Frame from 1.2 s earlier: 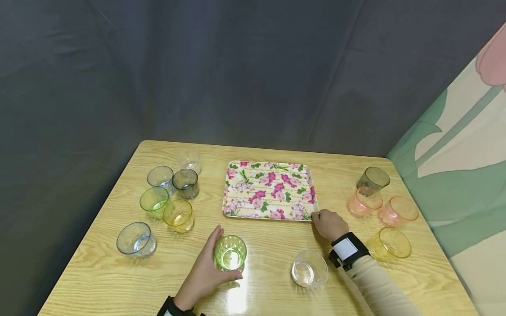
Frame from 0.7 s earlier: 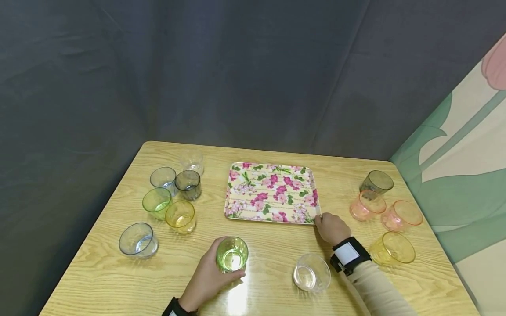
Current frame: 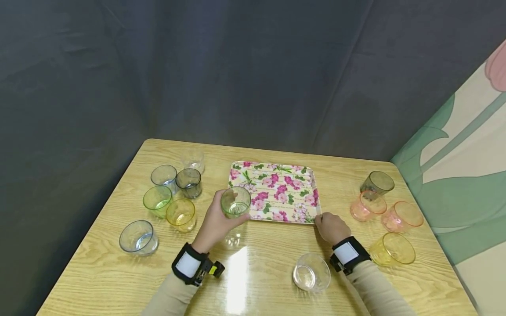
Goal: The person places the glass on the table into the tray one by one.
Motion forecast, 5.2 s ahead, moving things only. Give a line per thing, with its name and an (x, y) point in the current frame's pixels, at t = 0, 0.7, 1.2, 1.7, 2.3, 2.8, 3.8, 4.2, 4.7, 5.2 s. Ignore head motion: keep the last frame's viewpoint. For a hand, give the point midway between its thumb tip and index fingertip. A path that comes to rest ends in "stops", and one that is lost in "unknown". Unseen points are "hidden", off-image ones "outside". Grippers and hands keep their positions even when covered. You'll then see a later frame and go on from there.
green glass: (236, 203) (243, 172) (240, 168) stops
left hand: (245, 201) (250, 171) (249, 166) (249, 165) (248, 162) (244, 160) (292, 234) (309, 262) (318, 271) (319, 272)

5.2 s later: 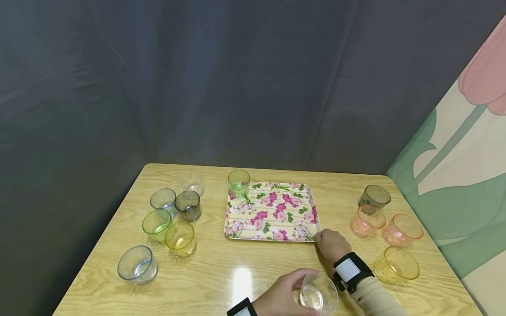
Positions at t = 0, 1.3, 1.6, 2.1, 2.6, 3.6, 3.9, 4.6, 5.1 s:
clear glass: (319, 296) (245, 205) (242, 201) (237, 197) stops
left hand: (324, 289) (252, 203) (249, 200) (244, 197) (244, 197) (235, 192) (238, 195) (186, 220) (110, 244)

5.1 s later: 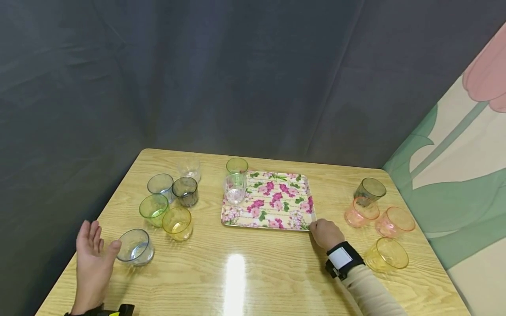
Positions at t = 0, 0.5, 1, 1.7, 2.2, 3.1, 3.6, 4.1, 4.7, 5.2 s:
blue glass: (135, 248) (134, 247) (132, 248) (133, 229) (189, 212) (232, 205) stops
left hand: (107, 227) (133, 241) (144, 242) (145, 223) (200, 209) (242, 204) (242, 205) (243, 205) (238, 203) (231, 203)

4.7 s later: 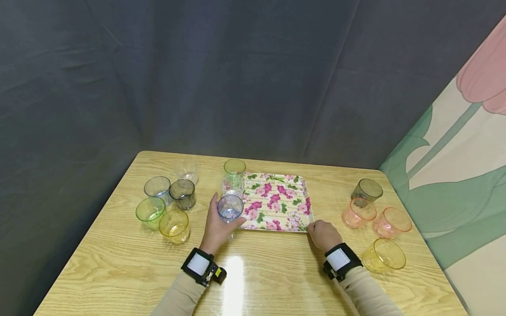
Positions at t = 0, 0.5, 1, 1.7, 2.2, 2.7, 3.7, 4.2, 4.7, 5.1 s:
yellow glass: (175, 226) (175, 226) (175, 226) (175, 226) (174, 224) (171, 225) (169, 227) (180, 221) (225, 215) (261, 225)
left hand: (236, 204) (229, 205) (223, 212) (165, 224) (170, 225) (171, 225) (179, 226) (188, 220) (231, 217) (262, 225)
right hand: (319, 231) (319, 231) (319, 230) (319, 230) (319, 230) (319, 230) (319, 230) (321, 215) (290, 194) (279, 198)

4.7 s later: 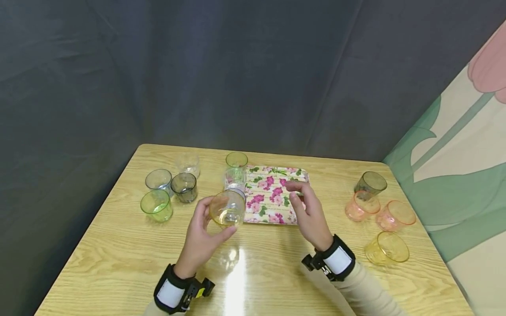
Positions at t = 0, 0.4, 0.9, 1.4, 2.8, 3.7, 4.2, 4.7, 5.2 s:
yellow glass: (227, 210) (264, 220) (263, 215) (269, 212) (267, 166) (259, 167) stops
left hand: (234, 212) (265, 220) (255, 215) (235, 205) (228, 212) stops
right hand: (294, 189) (282, 193) (271, 209) (275, 207) (274, 162) (266, 164) (265, 163) (265, 163) (272, 161)

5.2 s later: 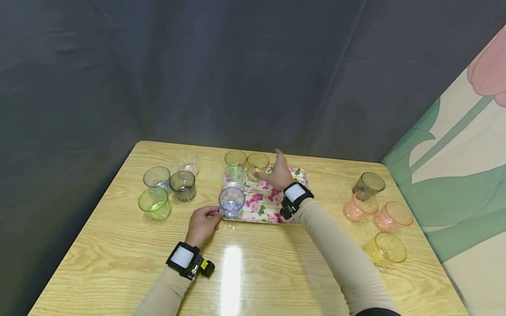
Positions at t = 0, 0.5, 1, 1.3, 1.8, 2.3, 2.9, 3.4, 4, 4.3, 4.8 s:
yellow glass: (387, 249) (387, 249) (387, 249) (387, 249) (387, 249) (383, 249) (384, 248) (375, 227) (329, 192) (305, 184) (279, 183)
right hand: (272, 160) (296, 169) (360, 190) (414, 211) (410, 241) (397, 246) (394, 244) (382, 223) (335, 191) (310, 183) (283, 180)

